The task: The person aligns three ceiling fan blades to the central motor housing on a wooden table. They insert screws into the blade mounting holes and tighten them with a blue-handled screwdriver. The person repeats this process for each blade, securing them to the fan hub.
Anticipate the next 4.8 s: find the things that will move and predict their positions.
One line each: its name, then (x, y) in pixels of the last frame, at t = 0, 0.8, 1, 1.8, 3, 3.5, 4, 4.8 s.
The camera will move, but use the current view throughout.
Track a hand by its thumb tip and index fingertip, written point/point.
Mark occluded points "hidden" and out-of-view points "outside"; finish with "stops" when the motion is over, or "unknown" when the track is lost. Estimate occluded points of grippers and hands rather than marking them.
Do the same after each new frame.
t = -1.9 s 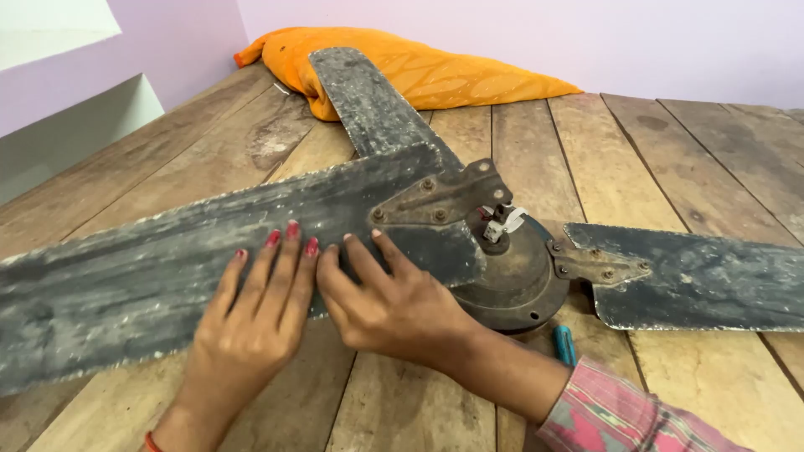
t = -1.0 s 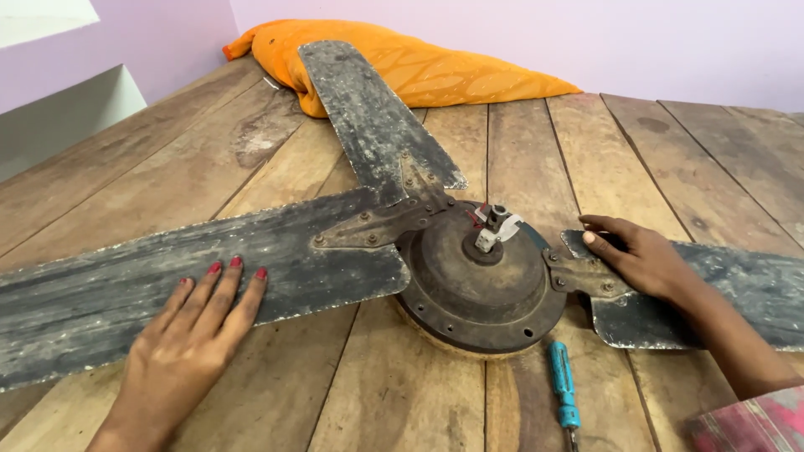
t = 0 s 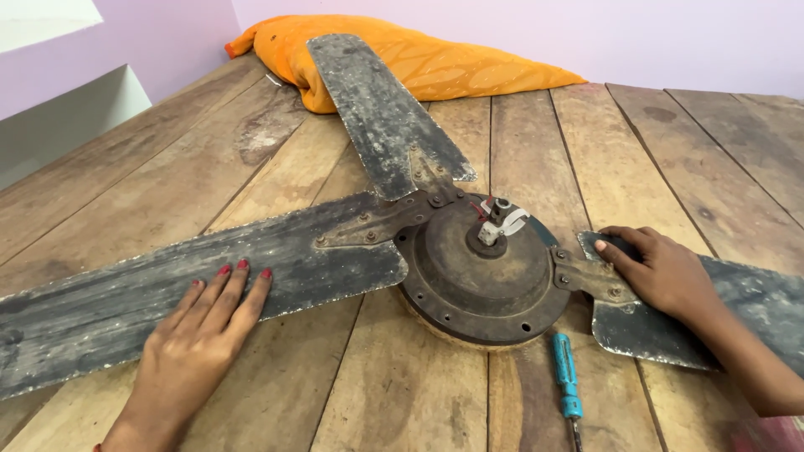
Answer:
dark fan blade with metal bracket: (170, 291) (171, 295) (168, 298) (152, 336) (150, 371) (172, 362) (171, 347) (172, 346)
fan motor housing with two blades: (484, 267) (490, 272) (489, 270) (488, 269) (493, 273) (497, 272) (499, 264) (508, 266)
left hand: (233, 310)/(260, 274) (244, 317)/(273, 286) (242, 323)/(272, 290) (222, 369)/(262, 322) (481, 362)/(454, 276) (468, 344)/(458, 276) (469, 333)/(455, 263) (379, 311)/(409, 266)
right hand: (600, 246)/(606, 234) (621, 275)/(636, 265) (624, 277)/(638, 265) (625, 278)/(637, 267) (585, 261)/(595, 277) (590, 259)/(604, 274) (599, 260)/(608, 269) (611, 248)/(627, 233)

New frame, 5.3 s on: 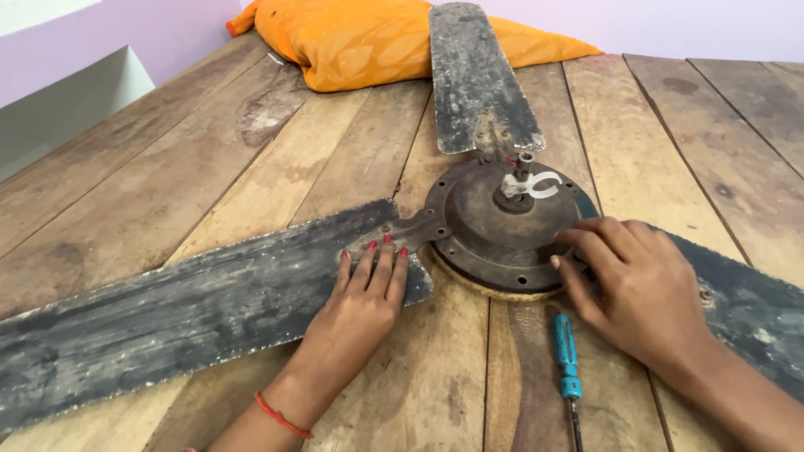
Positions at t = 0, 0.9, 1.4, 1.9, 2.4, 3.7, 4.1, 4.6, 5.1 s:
dark fan blade with metal bracket: (182, 308) (203, 320) (203, 320) (203, 320) (203, 320) (203, 320) (203, 320) (187, 332) (193, 330)
blue-handled screwdriver: (570, 384) (577, 378) (600, 395) (540, 393) (473, 385) (456, 376) stops
small metal screw: hidden hidden hidden hidden hidden hidden hidden (493, 257) (456, 240)
left hand: (373, 299)/(396, 253) (606, 401)/(600, 358) (689, 368)/(688, 308) (610, 354)/(581, 304) (531, 362)/(553, 322) (484, 350)/(493, 307) (495, 346)/(501, 294) (414, 332)/(416, 249) (355, 322)/(400, 271)
right hand: (562, 266)/(568, 244) (682, 288)/(682, 254) (704, 265)/(713, 230) (696, 272)/(706, 239) (683, 275)/(696, 251) (523, 345)/(495, 316) (523, 343)/(499, 318) (513, 261)/(495, 248) (479, 241)/(469, 233)

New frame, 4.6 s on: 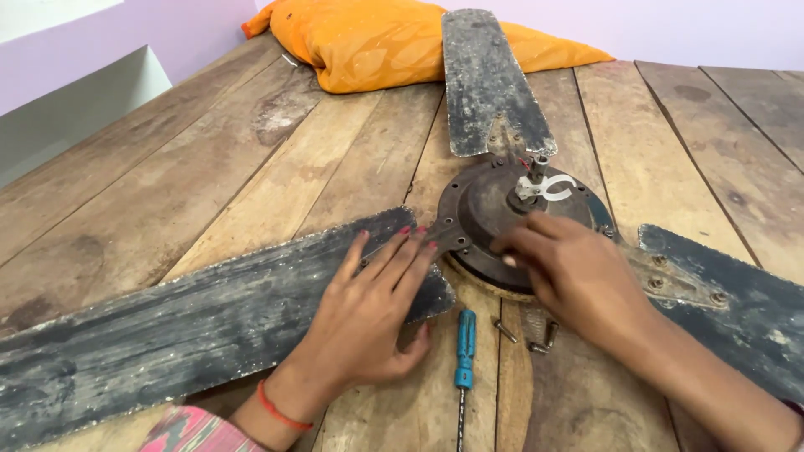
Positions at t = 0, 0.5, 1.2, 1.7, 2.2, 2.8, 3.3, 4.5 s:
dark fan blade with metal bracket: (195, 324) (201, 322) (202, 319) (201, 308) (202, 321) (216, 340) stops
small metal screw: (501, 255) (464, 237) (464, 245) stops
left hand: (421, 329)/(424, 244) (362, 317)/(407, 267) (367, 328)/(420, 276) (372, 317)/(414, 273) (373, 326)/(417, 277) (385, 329)/(418, 282) (392, 332)/(419, 282) (392, 330)/(420, 284)
right hand: (522, 260)/(504, 246) (487, 239)/(477, 230) (484, 248)/(477, 232) (484, 249)/(477, 235) (487, 251)/(482, 234) (492, 249)/(479, 232) (477, 251)/(468, 235) (484, 253)/(470, 234)

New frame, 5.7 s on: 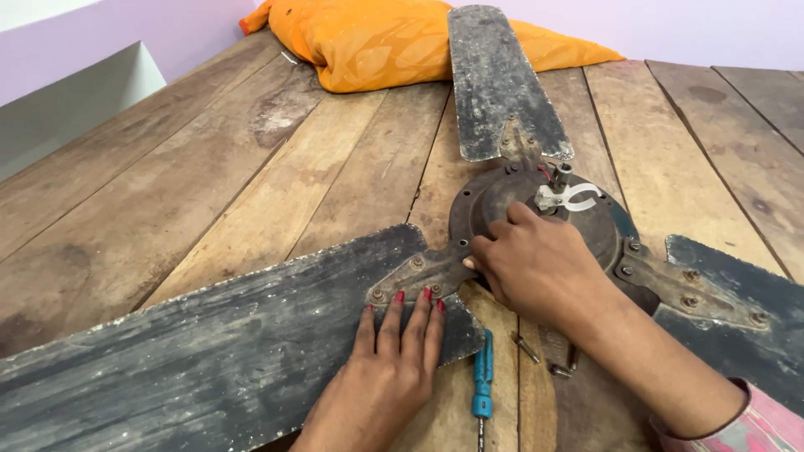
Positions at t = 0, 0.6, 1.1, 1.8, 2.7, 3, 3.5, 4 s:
right hand: (470, 264)/(481, 250) (456, 266)/(498, 271) (471, 272)/(480, 246) (490, 260)/(471, 241) (473, 262)/(503, 252) (480, 259)/(473, 244) (483, 265)/(480, 251) (467, 260)/(482, 242)

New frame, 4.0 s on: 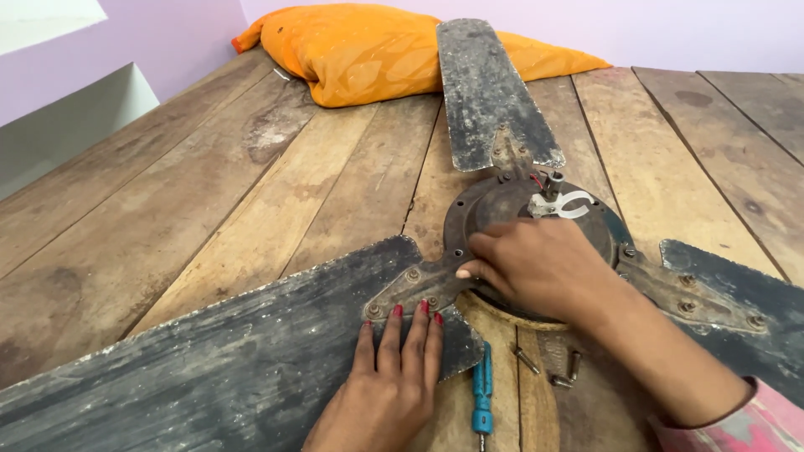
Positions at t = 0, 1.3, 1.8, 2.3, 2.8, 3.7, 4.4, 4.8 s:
right hand: (463, 271)/(477, 252) (467, 273)/(483, 253) (475, 271)/(482, 262) (460, 274)/(490, 265) (483, 274)/(477, 258) (462, 268)/(474, 258) (487, 285)/(473, 262) (459, 281)/(488, 277)

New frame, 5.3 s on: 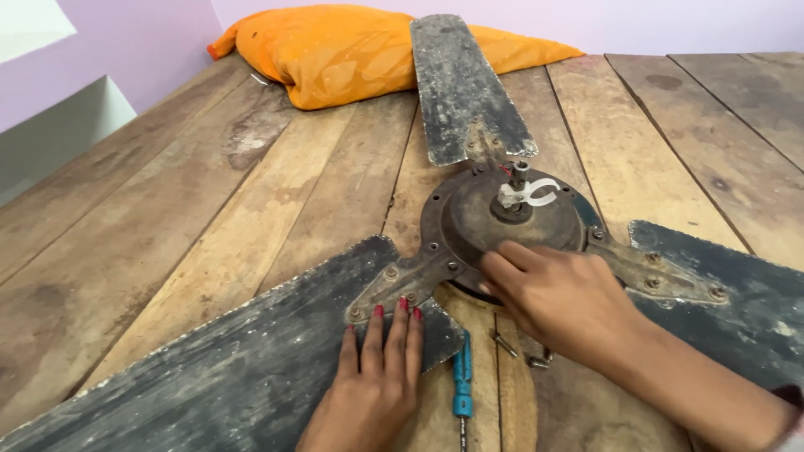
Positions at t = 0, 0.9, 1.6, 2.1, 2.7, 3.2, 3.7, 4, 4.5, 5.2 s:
dark fan blade with metal bracket: (216, 394) (218, 391) (207, 392) (209, 395) (203, 385) (188, 378) (186, 379) (183, 384) (191, 385) (189, 388)
small metal screw: (538, 364) hidden (427, 243) (426, 246) (428, 245) (428, 248) hidden hidden hidden hidden
left hand: (401, 369)/(407, 316) (402, 367)/(406, 314) (402, 368)/(405, 312) (405, 369)/(404, 310) (399, 363)/(406, 313) (385, 361)/(401, 311) stops
right hand: (486, 289)/(500, 273) (555, 342)/(515, 333) (420, 234)/(423, 226) (426, 240)/(427, 231) (430, 243)/(426, 229) (434, 248)/(436, 239) (430, 248)/(432, 238) (424, 253)/(435, 238) (428, 242)/(424, 234) (407, 250)/(437, 241)

